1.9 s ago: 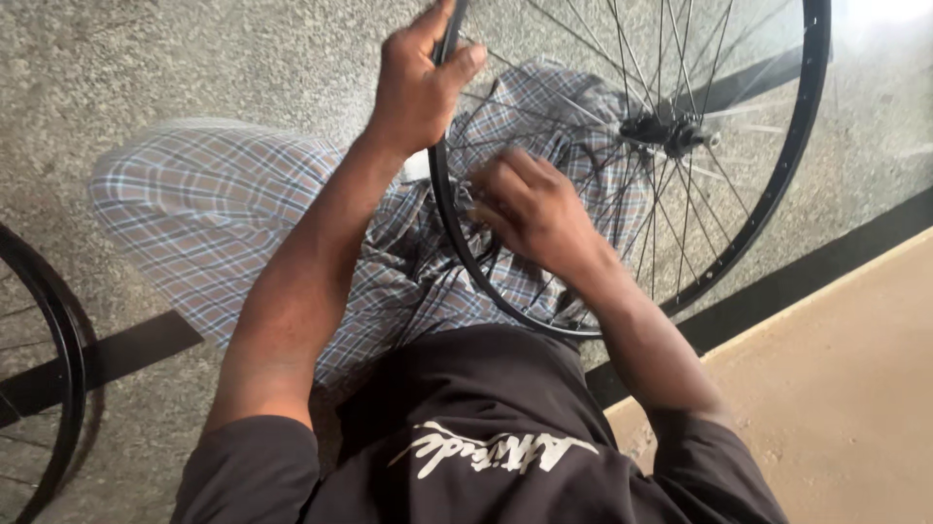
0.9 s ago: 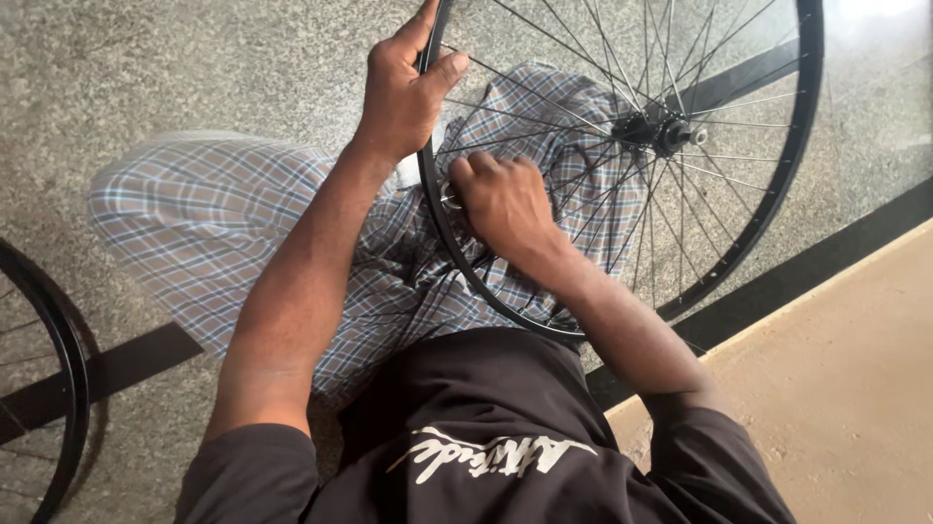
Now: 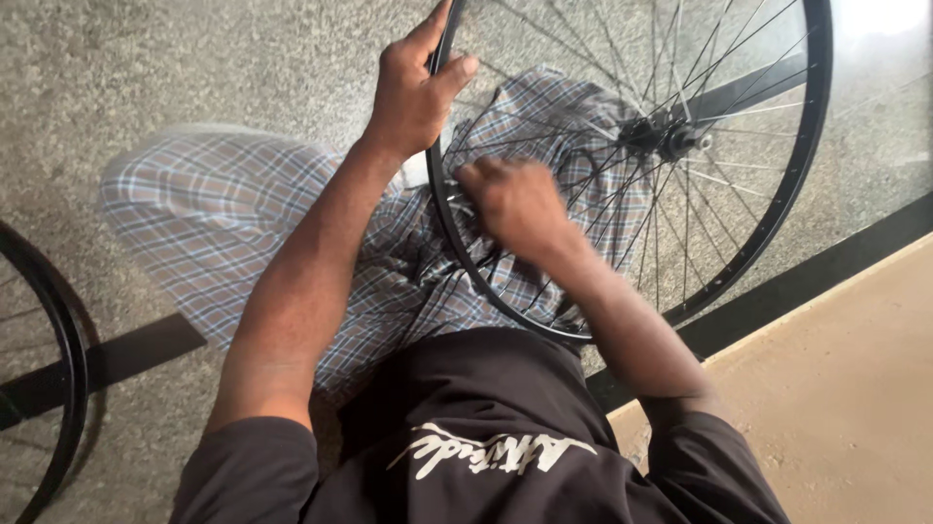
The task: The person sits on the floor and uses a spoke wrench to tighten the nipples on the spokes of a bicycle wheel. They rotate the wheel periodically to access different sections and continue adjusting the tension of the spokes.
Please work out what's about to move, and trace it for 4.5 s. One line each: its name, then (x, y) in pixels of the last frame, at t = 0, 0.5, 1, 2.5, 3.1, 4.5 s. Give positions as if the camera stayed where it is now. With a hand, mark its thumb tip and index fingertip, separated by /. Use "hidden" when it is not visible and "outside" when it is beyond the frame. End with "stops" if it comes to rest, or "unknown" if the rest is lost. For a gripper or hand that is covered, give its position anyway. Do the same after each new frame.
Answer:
black spoked bicycle wheel: (650, 132) (641, 131) (641, 131) (676, 131) (668, 137) (654, 129)
left hand: (474, 65)/outside (475, 63)/outside (479, 62)/outside (481, 56)/outside (479, 59)/(469, 34) (467, 59)/outside
right hand: (466, 187)/(461, 171) (471, 209)/(479, 194) (470, 188)/(467, 175) (465, 206)/(468, 182) (465, 201)/(474, 182) (466, 224)/(459, 187)

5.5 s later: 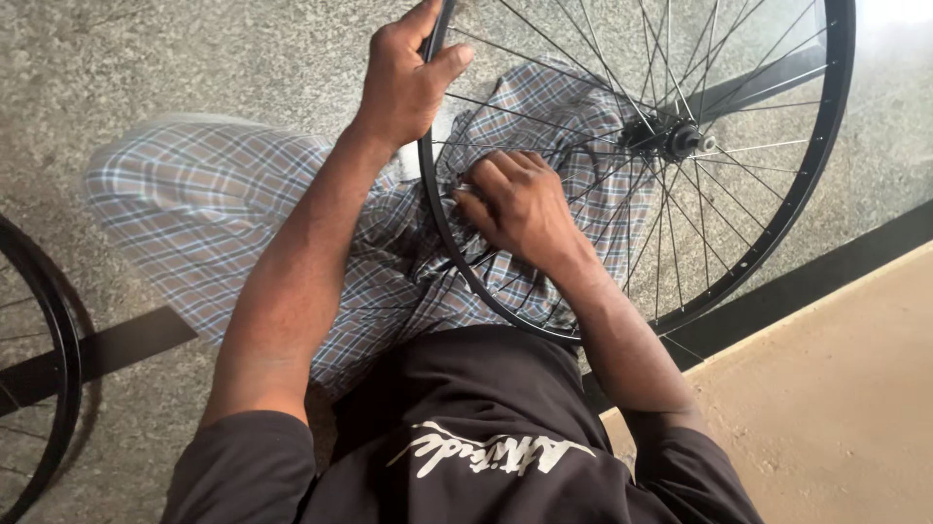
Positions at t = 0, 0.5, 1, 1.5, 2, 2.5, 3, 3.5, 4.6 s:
round silver spoke wrench: (464, 189) (459, 190) (470, 191) (460, 211) (468, 216) (453, 191) (465, 198) stops
right hand: (462, 197)/(483, 188) (455, 199)/(474, 185) (475, 197)/(475, 184) (456, 218)/(460, 191) (465, 230)/(477, 218) (458, 195)/(458, 179) (461, 217)/(466, 192) (463, 199)/(468, 170) (481, 229)/(481, 212)

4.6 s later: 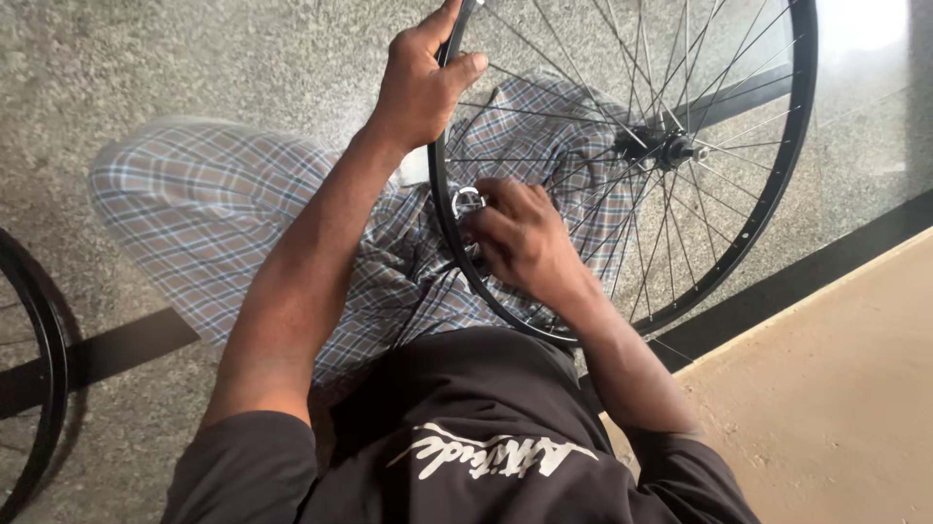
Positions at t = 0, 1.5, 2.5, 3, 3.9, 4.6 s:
round silver spoke wrench: (468, 202) (466, 200) (474, 210) (463, 186) (456, 214) (472, 233)
left hand: (481, 62)/outside (482, 58)/outside (486, 61)/outside (471, 61)/outside (476, 51)/(476, 28) (479, 47)/outside
right hand: (484, 232)/(485, 214) (471, 223)/(483, 211) (477, 212)/(489, 205) (474, 190)/(472, 178) (463, 213)/(461, 196) (471, 239)/(466, 211)

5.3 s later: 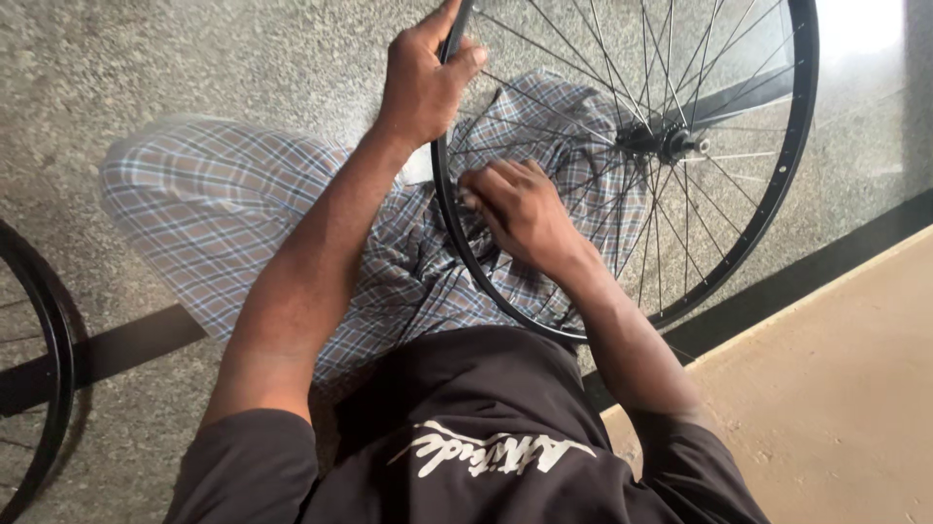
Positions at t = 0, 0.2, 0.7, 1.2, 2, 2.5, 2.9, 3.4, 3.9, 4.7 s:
round silver spoke wrench: (466, 194) (466, 199) (464, 200) (467, 201) (473, 206) (469, 206) (473, 208) (470, 211) (467, 190) (457, 211)
left hand: (485, 56)/outside (483, 62)/outside (484, 62)/outside (485, 58)/outside (481, 66)/(470, 3) (481, 70)/(471, 4) (476, 66)/outside (473, 67)/outside (475, 67)/outside (465, 64)/(456, 27)
right hand: (471, 205)/(473, 192) (467, 214)/(471, 188) (474, 199)/(472, 177) (475, 220)/(473, 191) (473, 230)/(472, 195) (480, 234)/(487, 222) (474, 228)/(469, 198) (467, 225)/(462, 194) (470, 189)/(470, 178) (459, 213)/(460, 187)

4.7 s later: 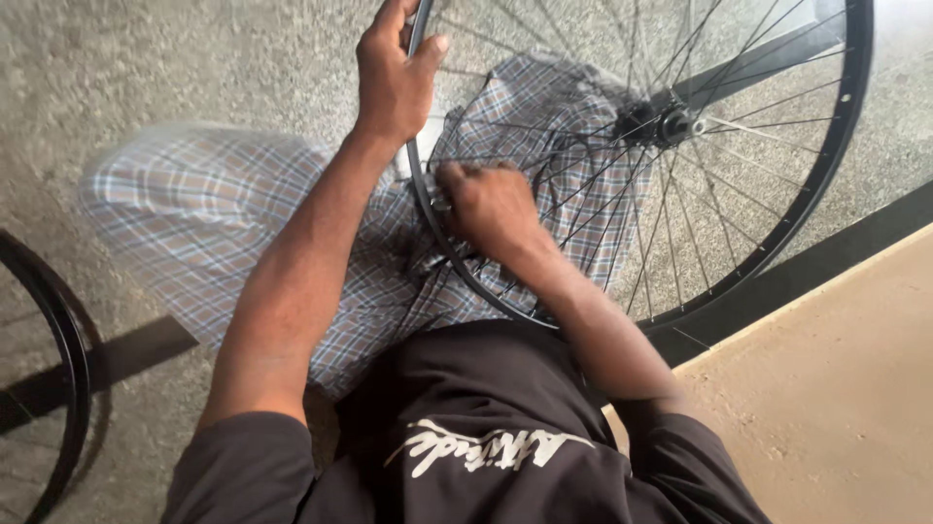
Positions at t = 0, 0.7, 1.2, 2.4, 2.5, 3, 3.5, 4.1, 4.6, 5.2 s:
round silver spoke wrench: (440, 198) (450, 193) (441, 199) (441, 200) (446, 203) (448, 199) (443, 197) (449, 198) (454, 223) (456, 194)
left hand: (441, 40)/(429, 1) (447, 35)/(431, 20) (447, 33)/(434, 9) (446, 39)/(434, 4) (442, 38)/(430, 10) (447, 36)/(432, 10) (448, 35)/(434, 12) (447, 32)/outside (452, 27)/outside (456, 26)/outside
right hand: (444, 200)/(443, 173) (450, 210)/(446, 191) (458, 198)/(448, 170) (453, 208)/(451, 182) (447, 225)/(440, 192) (463, 223)/(442, 180) (448, 203)/(441, 178) (450, 221)/(445, 197) (466, 239)/(469, 230) (461, 217)/(464, 202)

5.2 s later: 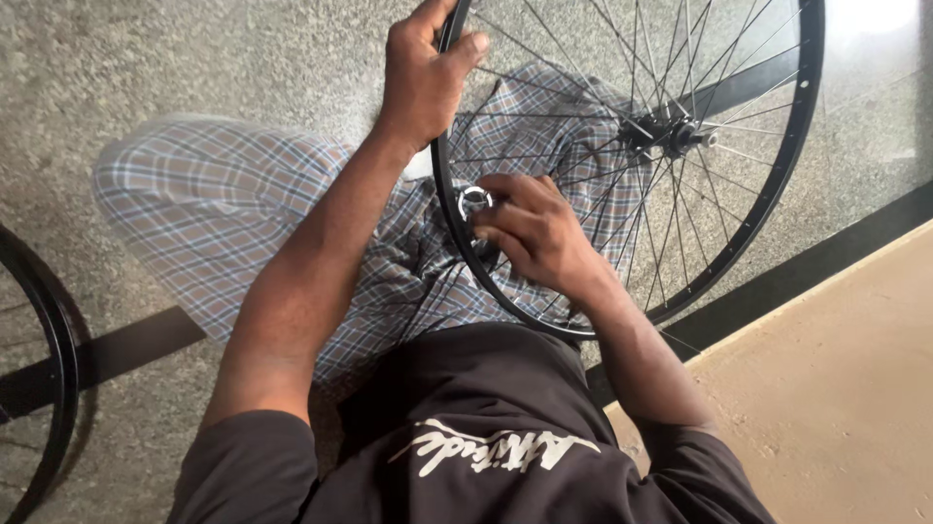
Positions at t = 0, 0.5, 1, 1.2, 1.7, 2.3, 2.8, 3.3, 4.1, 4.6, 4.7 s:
left hand: (482, 41)/(479, 2) (488, 44)/(480, 23) (459, 14)/outside (486, 43)/outside (486, 49)/(485, 17) (484, 48)/(484, 1) (484, 48)/outside (479, 48)/outside (483, 49)/outside (475, 52)/outside (473, 53)/outside
right hand: (479, 226)/(483, 212) (477, 227)/(491, 212) (478, 236)/(477, 210) (472, 209)/(474, 192) (466, 208)/(472, 191) (479, 239)/(478, 223) (482, 238)/(476, 204) (471, 233)/(478, 212) (467, 223)/(476, 216) (465, 211)/(463, 193) (477, 224)/(471, 207)

